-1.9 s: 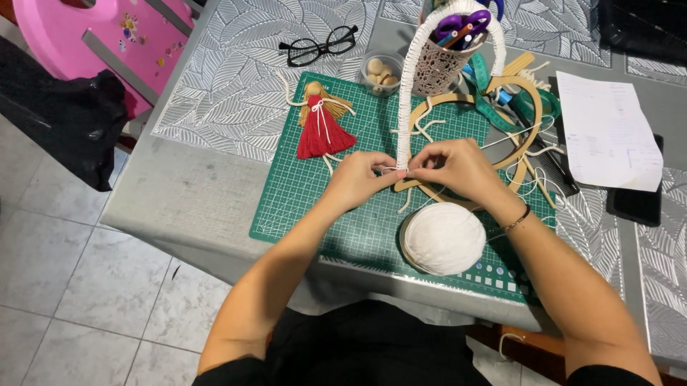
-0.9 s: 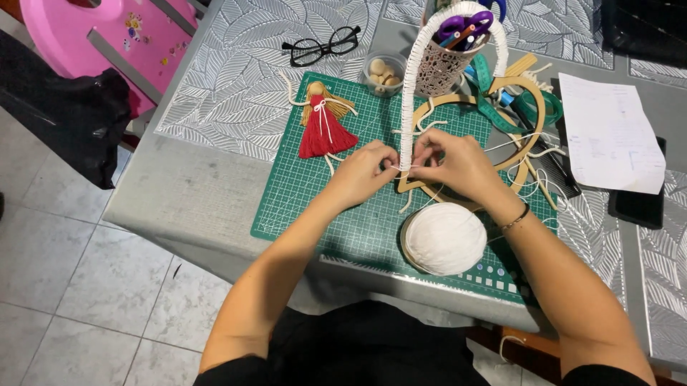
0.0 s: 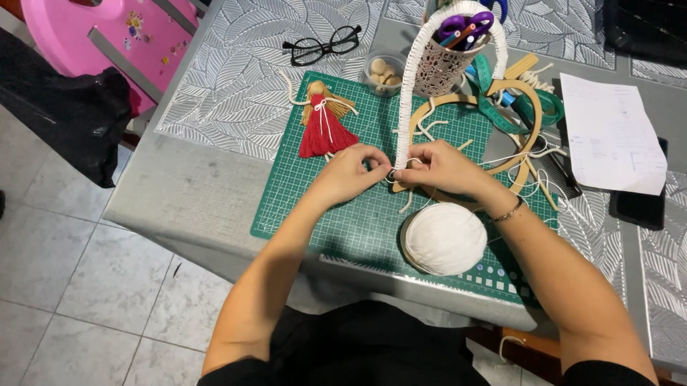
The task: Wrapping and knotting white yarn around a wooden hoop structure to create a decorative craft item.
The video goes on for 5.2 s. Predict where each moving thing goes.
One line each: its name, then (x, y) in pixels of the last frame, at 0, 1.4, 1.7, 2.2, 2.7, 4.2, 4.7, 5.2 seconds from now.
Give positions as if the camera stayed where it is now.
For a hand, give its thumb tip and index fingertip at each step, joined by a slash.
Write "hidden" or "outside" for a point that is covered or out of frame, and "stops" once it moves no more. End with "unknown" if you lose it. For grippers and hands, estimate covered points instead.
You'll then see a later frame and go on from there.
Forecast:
white yarn strand: (391, 175) (377, 168) (329, 153) (301, 142) (324, 174) (304, 175) stops
left hand: (387, 169)/(387, 164) (349, 157)/(344, 174) (268, 140)/(251, 137) (392, 185)/(387, 180) (240, 161)/(233, 164) (395, 173)/(396, 170) (397, 177)/(399, 167) (390, 171)/(390, 168)
right hand: (399, 180)/(406, 178) (404, 183)/(411, 181) (409, 183)/(415, 181) (406, 184)/(414, 183) (408, 186)/(413, 183) (443, 177)/(441, 170) (422, 176)/(418, 164) (422, 173)/(423, 169)

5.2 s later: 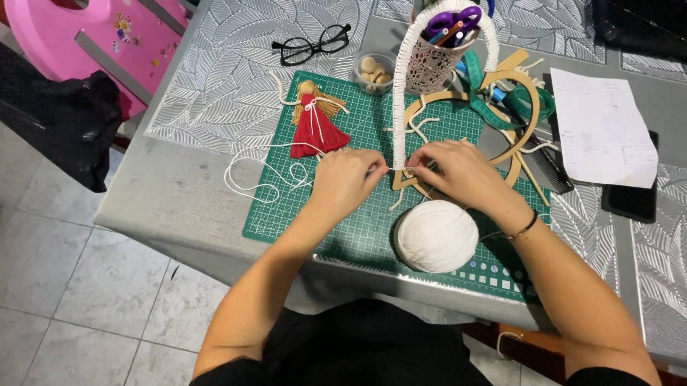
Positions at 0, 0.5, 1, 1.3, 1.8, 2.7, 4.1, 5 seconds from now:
left hand: (382, 169)/(381, 166) (409, 182)/(422, 173) (410, 180)/(410, 195) (377, 178)/(357, 192) (389, 174)/(388, 163) (385, 177)/(378, 174) (400, 175)/(396, 172) (400, 175)/(396, 170)
right hand: (414, 170)/(415, 166) (409, 172)/(408, 170) (412, 172)/(413, 167) (406, 179)/(413, 171) (400, 181)/(412, 155) (402, 179)/(408, 151) (415, 175)/(414, 155) (419, 170)/(417, 176)

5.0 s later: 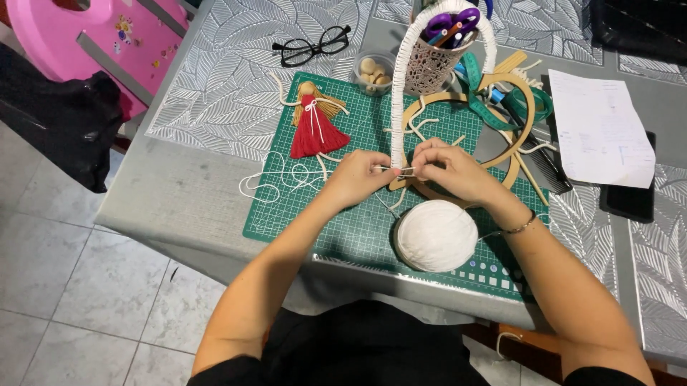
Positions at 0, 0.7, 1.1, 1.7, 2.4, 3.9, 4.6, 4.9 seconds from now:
white yarn strand: (294, 176) (470, 152) (409, 170) (429, 159) (416, 168) (380, 170) (395, 168) (396, 169)
left hand: (399, 175)/(395, 170) (399, 171)/(393, 179) (395, 175)/(391, 168) (386, 172)/(390, 168) (383, 169)/(384, 170) (363, 172)/(363, 176) (384, 172)/(386, 171) (380, 173)/(380, 174)
right hand: (418, 170)/(416, 177) (534, 134)/(547, 119) (420, 170)/(420, 165) (460, 156)/(467, 153) (439, 169)/(442, 165) (414, 168)/(408, 151) (407, 174)/(403, 165) (409, 172)/(409, 170)

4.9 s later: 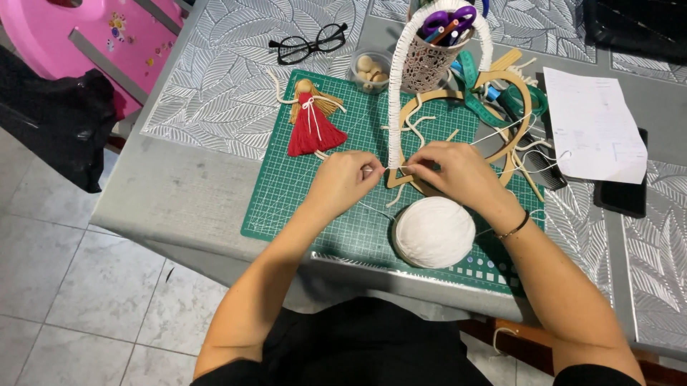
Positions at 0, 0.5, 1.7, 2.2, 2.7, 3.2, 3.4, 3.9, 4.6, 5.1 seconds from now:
white yarn strand: (395, 167) (388, 184) (387, 177) (394, 175) (395, 178) (384, 171) (387, 171) (385, 171) (390, 168) (391, 165)
left hand: (379, 171)/(379, 172) (382, 193)/(382, 198) (389, 195)/(386, 195) (393, 162)/(399, 159) (388, 174)/(378, 181) (399, 182)/(383, 161) (397, 177)/(389, 173) (395, 174)/(390, 173) stops
right hand: (407, 170)/(408, 168) (395, 174)/(395, 190) (397, 175)/(395, 188) (392, 185)/(391, 181) (409, 176)/(407, 174) (404, 171)/(407, 168) (407, 171)/(410, 165) (404, 179)/(406, 178) (405, 179)/(404, 174) (409, 169)/(406, 166)

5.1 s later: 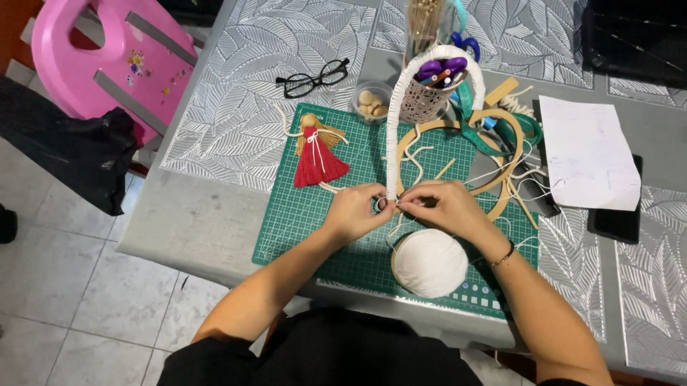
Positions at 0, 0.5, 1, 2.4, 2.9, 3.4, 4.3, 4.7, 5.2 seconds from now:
white yarn strand: (386, 202) (385, 201) (387, 204) (398, 203) (401, 201) (399, 201) (403, 200) (403, 201) (393, 203)
left hand: (394, 206)/(384, 203) (393, 208)/(384, 202) (392, 209)/(387, 200) (386, 201)/(390, 195) (385, 207)/(387, 201) (386, 204)/(388, 197) (393, 209)/(390, 208) (393, 208)/(399, 201) (377, 210)/(380, 207)
right hand: (403, 207)/(401, 204) (401, 208)/(396, 203) (402, 211)/(396, 192) (403, 205)/(404, 200) (398, 210)/(415, 209) (398, 210)/(413, 207) (402, 206)/(404, 195) (402, 206)/(403, 196) (397, 213)/(397, 202)

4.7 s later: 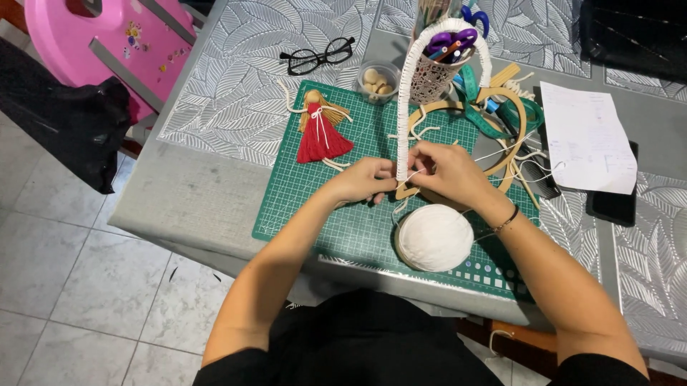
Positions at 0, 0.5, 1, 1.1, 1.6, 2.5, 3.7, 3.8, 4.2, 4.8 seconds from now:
white yarn strand: (411, 176) (401, 177) (390, 180) (390, 181) (392, 182) (393, 184) (307, 178) (290, 179) (307, 194) (276, 185)
left hand: (400, 184)/(406, 178) (385, 184)/(388, 182) (384, 174)/(385, 169) (387, 179)/(386, 174) (389, 186)/(387, 180) (391, 183)/(391, 184) (217, 160)/(208, 180) (173, 157)/(166, 178) (298, 170)/(277, 137) (347, 183)/(353, 151)
right hand: (411, 180)/(411, 169) (405, 186)/(405, 176) (391, 186)/(412, 186) (395, 185)/(414, 185) (393, 189)/(413, 188) (397, 184)/(419, 184) (400, 184)/(418, 185) (396, 180)/(422, 184) (401, 184)/(414, 185) (403, 184)/(410, 184)

